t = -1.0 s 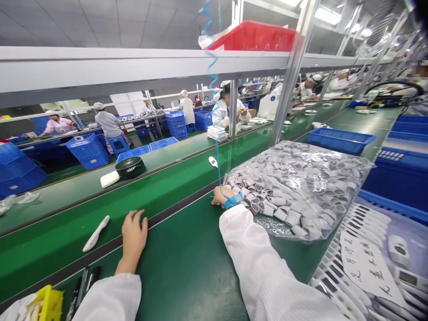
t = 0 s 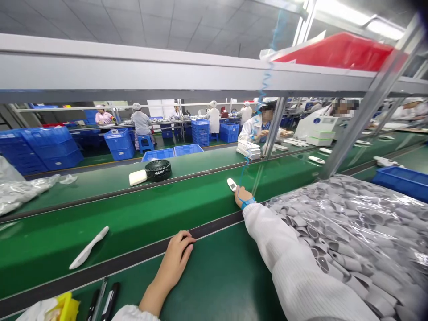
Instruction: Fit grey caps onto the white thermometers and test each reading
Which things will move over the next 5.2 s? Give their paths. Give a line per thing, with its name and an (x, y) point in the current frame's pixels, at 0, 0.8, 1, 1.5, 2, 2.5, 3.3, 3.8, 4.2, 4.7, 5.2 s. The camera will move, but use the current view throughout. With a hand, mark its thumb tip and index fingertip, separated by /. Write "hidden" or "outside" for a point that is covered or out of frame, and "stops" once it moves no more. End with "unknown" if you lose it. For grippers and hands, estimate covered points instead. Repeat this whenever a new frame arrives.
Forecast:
grey cap: hidden (253, 231) (280, 266) (258, 238) (251, 246) (235, 263) (231, 243) (231, 244) (230, 239) (187, 223) (188, 233)
thin metal pry tool: hidden (287, 231) (350, 310) (319, 273) (333, 305) hidden hidden hidden hidden (218, 275) (207, 275)
silver coin battery: hidden hidden hidden hidden hidden hidden hidden hidden hidden (189, 269) (192, 286)
left hand: (192, 243)/(198, 243) (221, 297)/(217, 253) outside/(204, 259) outside/(218, 245) outside/(203, 237) outside/(199, 237) (251, 310)/(230, 300) (244, 309)/(228, 318) (239, 297)/(225, 294) (178, 270)/(198, 246) (187, 280)/(176, 219)
right hand: (230, 194)/(235, 189) (268, 217)/(230, 222) (293, 300)/(244, 216) (274, 248)/(249, 215) (259, 273)/(233, 229) (238, 282)/(218, 249) (236, 275)/(227, 251) (235, 273)/(221, 245) outside/(216, 229) (223, 274)/(228, 292) (209, 278)/(222, 289)

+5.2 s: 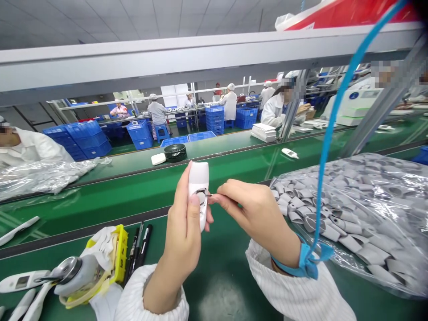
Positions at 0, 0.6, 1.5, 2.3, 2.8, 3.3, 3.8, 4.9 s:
white thermometer: (199, 198) (208, 209) (208, 199) (201, 192) (195, 194) (185, 178) (160, 195) (123, 206)
white thermometer: (290, 153) (290, 153) (290, 153) (290, 153) (290, 153) (290, 153) (290, 153) (276, 140)
grey cap: (199, 172) (215, 178) (208, 175) (203, 172) (194, 169) (193, 166) (164, 190) (128, 199)
grey cap: hidden hidden hidden hidden hidden hidden (281, 208) (291, 208)
thin metal pry tool: (211, 195) (235, 203) (221, 189) (223, 184) (238, 165) (339, 167) hidden hidden
silver coin battery: (201, 197) (211, 195) (206, 202) (207, 194) (198, 190) hidden hidden hidden
left hand: (198, 188)/(191, 164) (211, 211)/(208, 173) (207, 208)/(196, 164) (207, 199)/(197, 165) (201, 198)/(189, 163) (191, 184)/(185, 168) (166, 196)/(160, 191) (239, 173)/(238, 168)
right hand: (212, 193)/(221, 207) (217, 198)/(213, 204) (193, 204)/(210, 197) (198, 197)/(206, 187) (230, 163)/(221, 169) (304, 154)/(289, 157) (276, 208)/(280, 207) (290, 200)/(281, 205)

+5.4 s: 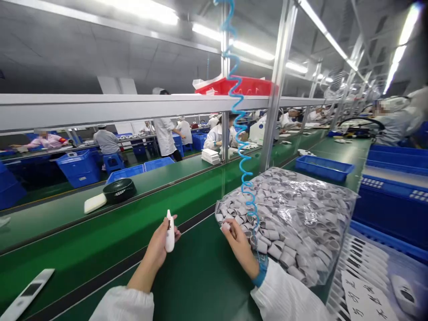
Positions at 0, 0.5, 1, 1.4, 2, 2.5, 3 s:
white thermometer: (170, 233) (122, 281) (156, 281) (160, 279) (159, 265) (165, 260) (165, 259)
grey cap: (226, 227) (175, 225) (137, 246) (143, 239) (146, 239) (148, 237) (149, 233)
thin metal pry tool: hidden (206, 233) (169, 258) (172, 256) (169, 261) (170, 257) (170, 252)
left hand: (172, 216)/(178, 219) (114, 282)/(125, 230) (147, 297)/(132, 232) (150, 296)/(132, 230) (156, 276)/(144, 294) (155, 281)/(157, 281) (161, 284)/(156, 255)
right hand: (222, 225)/(223, 223) (170, 217)/(173, 208) (136, 241)/(133, 230) (138, 239)/(135, 224) (137, 239)/(130, 230) (141, 234)/(133, 226) (142, 231)/(136, 224)

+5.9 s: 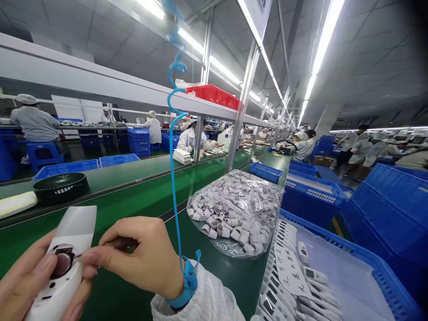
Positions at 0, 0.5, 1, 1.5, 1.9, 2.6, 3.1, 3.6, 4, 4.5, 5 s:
white thermometer: hidden (88, 275) (68, 266) (76, 253) (68, 255) (81, 248) (72, 268) (88, 239) (52, 251) (34, 267) outside
grey cap: hidden (115, 218) (85, 215) (91, 215) (82, 216) (95, 215) (89, 216) (111, 209) (58, 238) (43, 254) (14, 268)
thin metal pry tool: (79, 257) (127, 256) outside (117, 258) (87, 315) (117, 247) (146, 228) hidden hidden hidden (152, 248)
silver coin battery: hidden (98, 257) (74, 265) (77, 258) (76, 258) (85, 255) (91, 254) hidden hidden hidden hidden
right hand: (67, 257)/(94, 257) (95, 245)/(89, 250) (84, 270)/(62, 276) (49, 273)/(87, 262) (70, 270)/(61, 281) (56, 258)/(89, 239) (109, 219)/(104, 230) (134, 198)/(130, 204) (127, 203)/(123, 213) (109, 235)/(127, 254) (149, 248)/(153, 242)

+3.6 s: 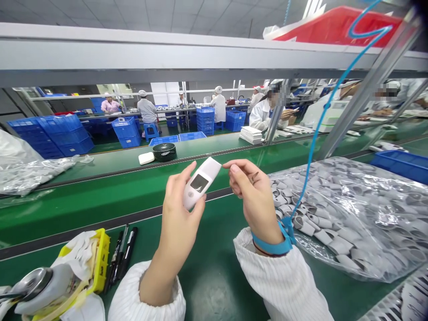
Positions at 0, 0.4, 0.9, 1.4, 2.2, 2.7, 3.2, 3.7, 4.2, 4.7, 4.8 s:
white thermometer: (200, 184) (167, 187) (160, 193) (149, 199) hidden hidden hidden hidden hidden hidden hidden
grey cap: (211, 168) (168, 182) (163, 188) (154, 190) hidden hidden hidden hidden hidden hidden hidden
thin metal pry tool: hidden hidden hidden (222, 211) (215, 208) (212, 210) (212, 210) (216, 212) hidden hidden hidden
left hand: (202, 192)/(198, 164) (172, 186)/(167, 183) (168, 194)/(156, 185) (171, 197)/(172, 195) (167, 195)/(170, 195) (165, 193)/(169, 196) (167, 195)/(170, 194) (168, 195)/(169, 195) (172, 195)/(170, 195) stops
right hand: (230, 162)/(224, 167) (225, 165)/(219, 172) (206, 187)/(215, 205) (219, 209)/(222, 206) (217, 208)/(216, 209) (220, 210)/(213, 207) (218, 209)/(215, 210) (221, 208)/(215, 210) (221, 208)/(214, 208) (223, 206)/(215, 207) (224, 206)/(216, 206)

